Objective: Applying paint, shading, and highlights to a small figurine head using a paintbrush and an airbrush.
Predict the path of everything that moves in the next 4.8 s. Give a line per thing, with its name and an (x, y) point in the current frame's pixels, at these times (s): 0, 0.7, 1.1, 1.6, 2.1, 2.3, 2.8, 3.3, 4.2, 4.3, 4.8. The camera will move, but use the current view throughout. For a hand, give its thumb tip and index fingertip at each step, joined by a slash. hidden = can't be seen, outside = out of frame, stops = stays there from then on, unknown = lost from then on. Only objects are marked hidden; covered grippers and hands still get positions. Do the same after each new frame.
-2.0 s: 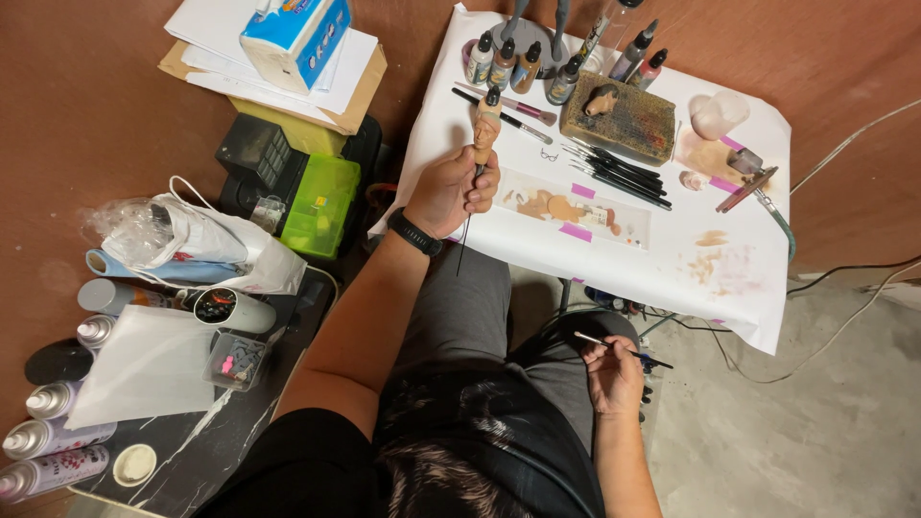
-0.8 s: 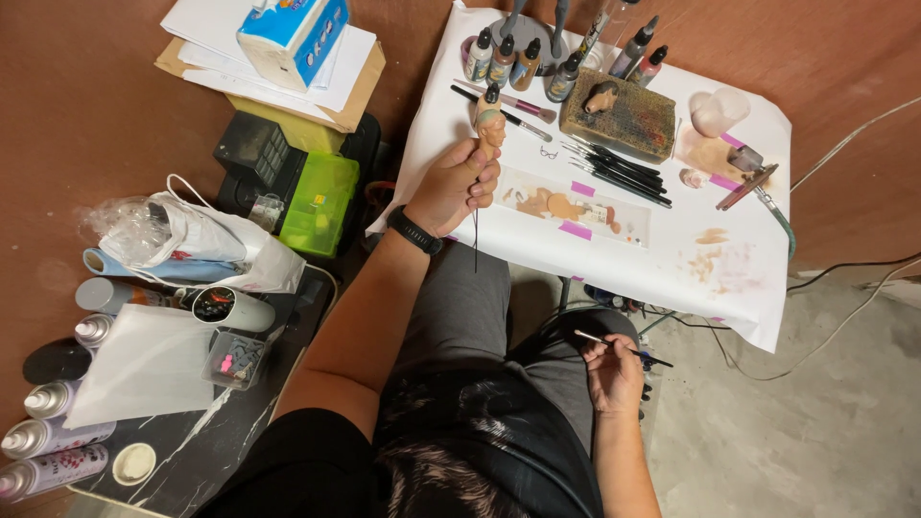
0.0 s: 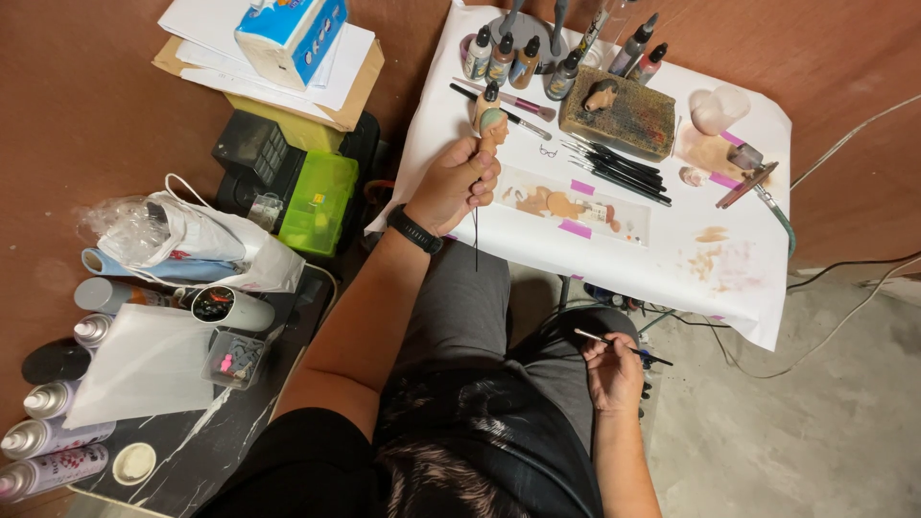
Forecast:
figurine head on a thin rod: (494, 127) (496, 129) (489, 128) (485, 131) (487, 131) (488, 131) (486, 132) (490, 137) (592, 191) (614, 201) (653, 213)
black-handled paintbrush: (623, 347) (624, 347) (653, 343) (725, 280) (706, 243) (709, 248) (717, 246) (684, 233) (670, 230) stops
left hand: (489, 150)/(492, 155) (493, 151)/(493, 157) (489, 147)/(494, 155) (479, 143)/(494, 154) (476, 147)/(498, 159) (476, 146)/(498, 158) (479, 147)/(499, 162) (479, 150)/(500, 164) (576, 207)/(597, 224) (596, 218)/(622, 237) (635, 228)/(655, 244)
right hand: (618, 341)/(609, 335) (618, 342)/(608, 336) (661, 351)/(653, 338) (717, 267)/(697, 267) (694, 230)/(674, 244) (698, 234)/(677, 247) (714, 243)/(712, 230) (660, 246)/(678, 231) (532, 335)/(536, 338) (537, 329)/(542, 332) (537, 327)/(540, 327)

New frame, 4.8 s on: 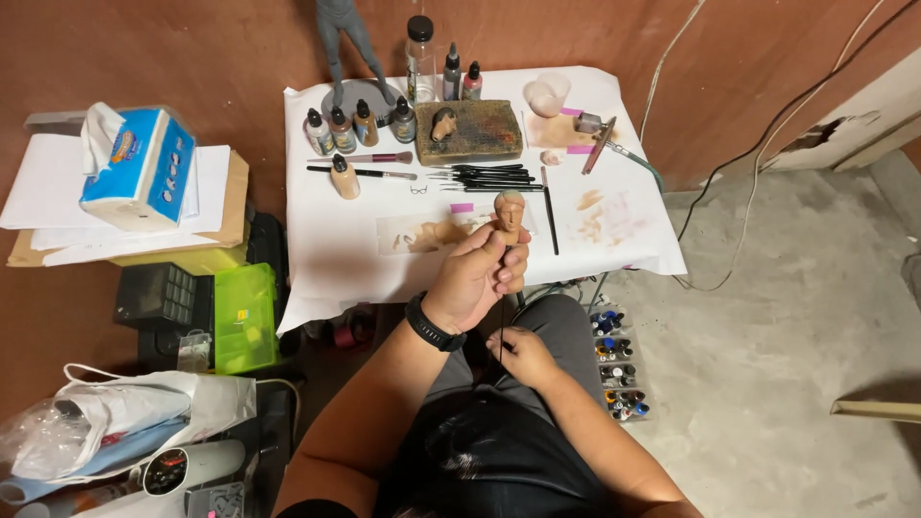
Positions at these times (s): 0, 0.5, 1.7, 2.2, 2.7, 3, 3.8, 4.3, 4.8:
figurine head on a thin rod: (509, 211) (518, 214) (516, 219) (513, 218) (400, 211) (370, 197) (386, 205) (386, 193) (461, 3)
left hand: (500, 232)/(525, 236) (510, 236)/(531, 236) (508, 236)/(533, 243) (505, 236)/(529, 243) (398, 229)/(419, 233) (352, 215)/(367, 224) (369, 205)/(373, 207) (378, 199)/(382, 194) (443, 29)/(472, 20)

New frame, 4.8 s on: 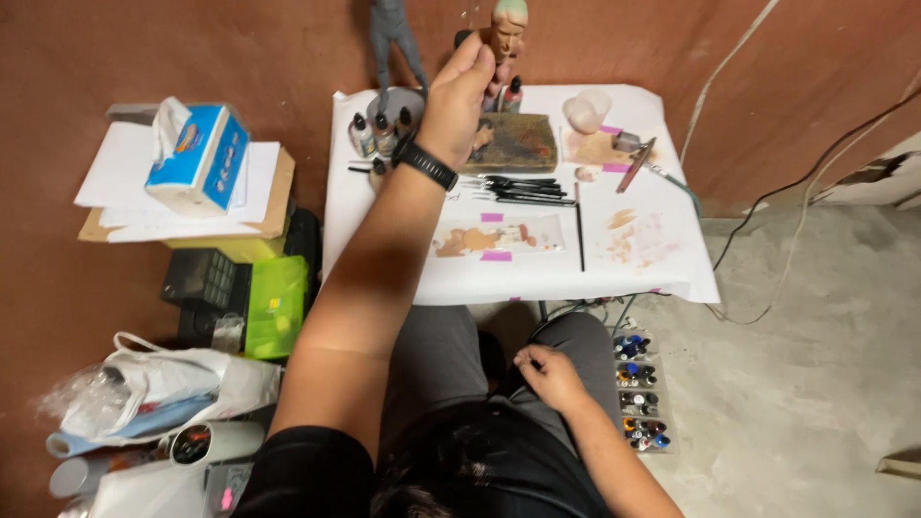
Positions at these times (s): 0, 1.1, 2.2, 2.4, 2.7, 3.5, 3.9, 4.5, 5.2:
figurine head on a thin rod: (508, 24) (526, 39) (531, 48) stops
airbrush with paint cup: (636, 163) (636, 163) (636, 163) (636, 163) (636, 163) (636, 163) (634, 162) (651, 143) (690, 142)
left hand: (488, 49)/(517, 41) (515, 55)/(535, 61) (513, 59)/(533, 48) (507, 62)/(519, 47) (497, 137)/(510, 141) (426, 380)/(438, 383) (443, 372)/(451, 373) stops
right hand: (519, 360)/(518, 363) (519, 360)/(517, 361) (519, 361)/(518, 364) (519, 360)/(519, 363) (521, 359)/(520, 361) (544, 349)/(540, 356) (655, 170)/(647, 149) (646, 173)/(642, 155) (686, 149)/(682, 146)

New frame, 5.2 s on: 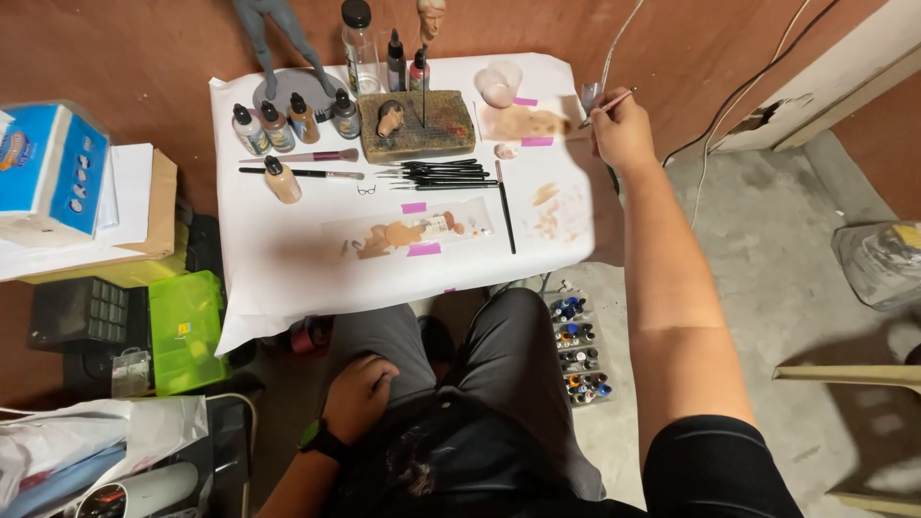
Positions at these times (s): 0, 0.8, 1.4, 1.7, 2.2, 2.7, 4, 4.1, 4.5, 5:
airbrush with paint cup: (606, 108) (610, 109) (629, 114) (675, 159) (662, 289) (536, 364) (534, 345) (532, 345) (533, 345) (528, 338)
beige paint bottle: (283, 184) (283, 184) (283, 184) (283, 184) (271, 199) (488, 363) (473, 361) stops
black bottle cap: (273, 165) (273, 165) (273, 165) (273, 165) (282, 185) (517, 361) (514, 360) stops
left hand: (385, 377)/(395, 377) (385, 376)/(396, 376) (372, 351)/(383, 343) (283, 199)/(245, 169) (301, 196)/(277, 194) (509, 384)/(499, 350) (495, 374)/(491, 343) stops
right hand: (603, 116)/(598, 113) (604, 115)/(604, 111) (615, 112)/(616, 105) (659, 154)/(653, 151) (642, 281)/(637, 274) (514, 373)/(519, 363) (505, 370)/(510, 348) (507, 364)/(507, 350) (506, 364)/(509, 347) (500, 371)/(505, 337)

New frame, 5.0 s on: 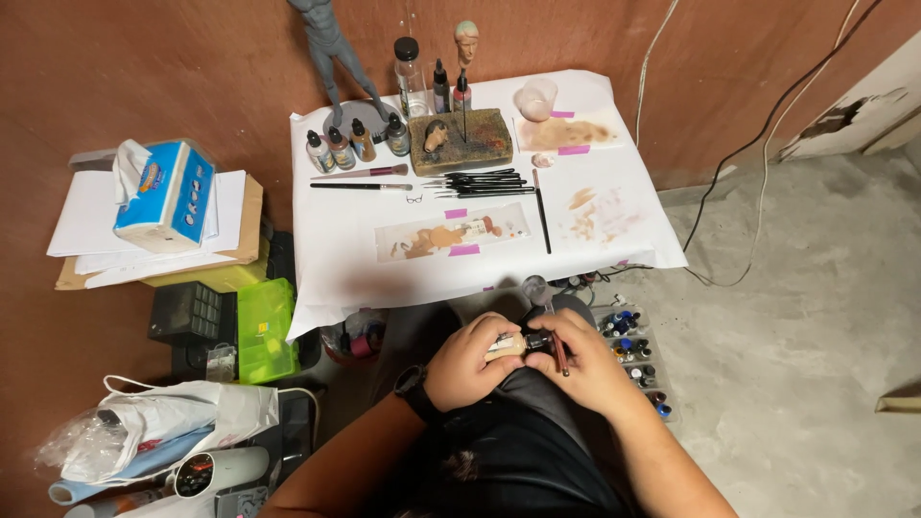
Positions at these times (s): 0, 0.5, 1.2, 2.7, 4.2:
airbrush with paint cup: (554, 329) (574, 343) (558, 351) (558, 353) (565, 333)
beige paint bottle: (504, 345) (493, 308) (545, 293) (545, 302) (514, 344)
left hand: (520, 359)/(517, 329) (495, 323)/(497, 284) (530, 279)/(532, 287) (526, 278)/(527, 295) (517, 344)/(528, 338)
right hand: (524, 357)/(530, 326) (546, 347)/(546, 328) (530, 353)/(530, 334) (530, 357)/(530, 336) (545, 347)/(539, 324)

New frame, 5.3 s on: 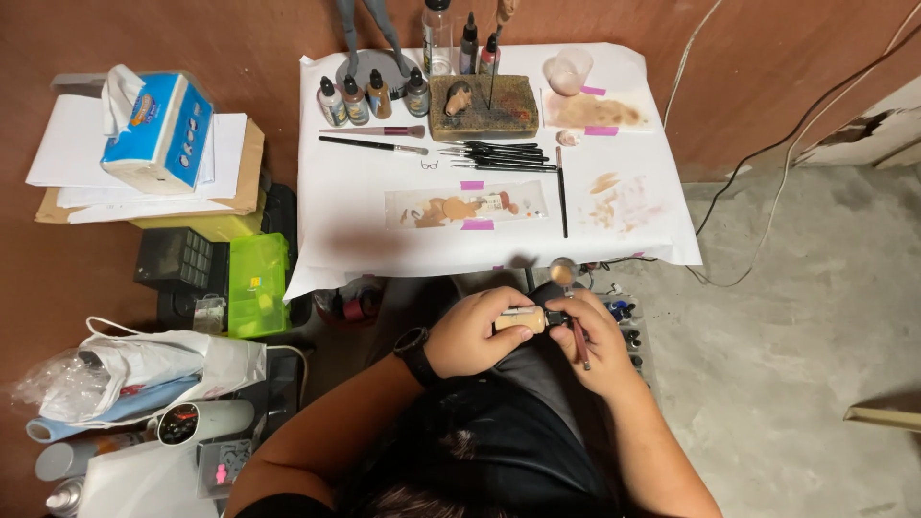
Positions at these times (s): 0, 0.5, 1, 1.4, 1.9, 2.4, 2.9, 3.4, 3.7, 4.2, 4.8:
airbrush with paint cup: (574, 317) (575, 318) (640, 323) (674, 320) (662, 319) (630, 326) (637, 322) (633, 320) (640, 326) (645, 330) (621, 335)
beige paint bottle: (520, 319) (521, 314) (355, 178) (352, 163) stops
black bottle cap: (555, 318) (552, 317) (362, 161) (347, 147) stops
brown paint bottle: (378, 98) (378, 98) (378, 98) (378, 98) (378, 98) (378, 98) (378, 98) (378, 98) (385, 93) (396, 85) (494, 412)
left hand: (529, 330)/(531, 303) (526, 326)/(537, 292) (365, 188)/(351, 157) (362, 172)/(344, 145) (351, 182)/(317, 138) (390, 220)/(391, 220) (415, 160)/(413, 162) (397, 114)/(418, 97) (377, 65)/(377, 58) (388, 74)/(376, 64) (494, 400)/(509, 396)
right hand: (555, 328)/(550, 308) (550, 333)/(550, 305) (645, 320)/(617, 316) (685, 319)/(657, 318) (666, 315)/(642, 318) (604, 323)/(602, 307) (624, 322)/(615, 316) (618, 322)/(611, 317) (625, 328)/(617, 323) (630, 329)/(621, 324) (595, 336)/(593, 324)

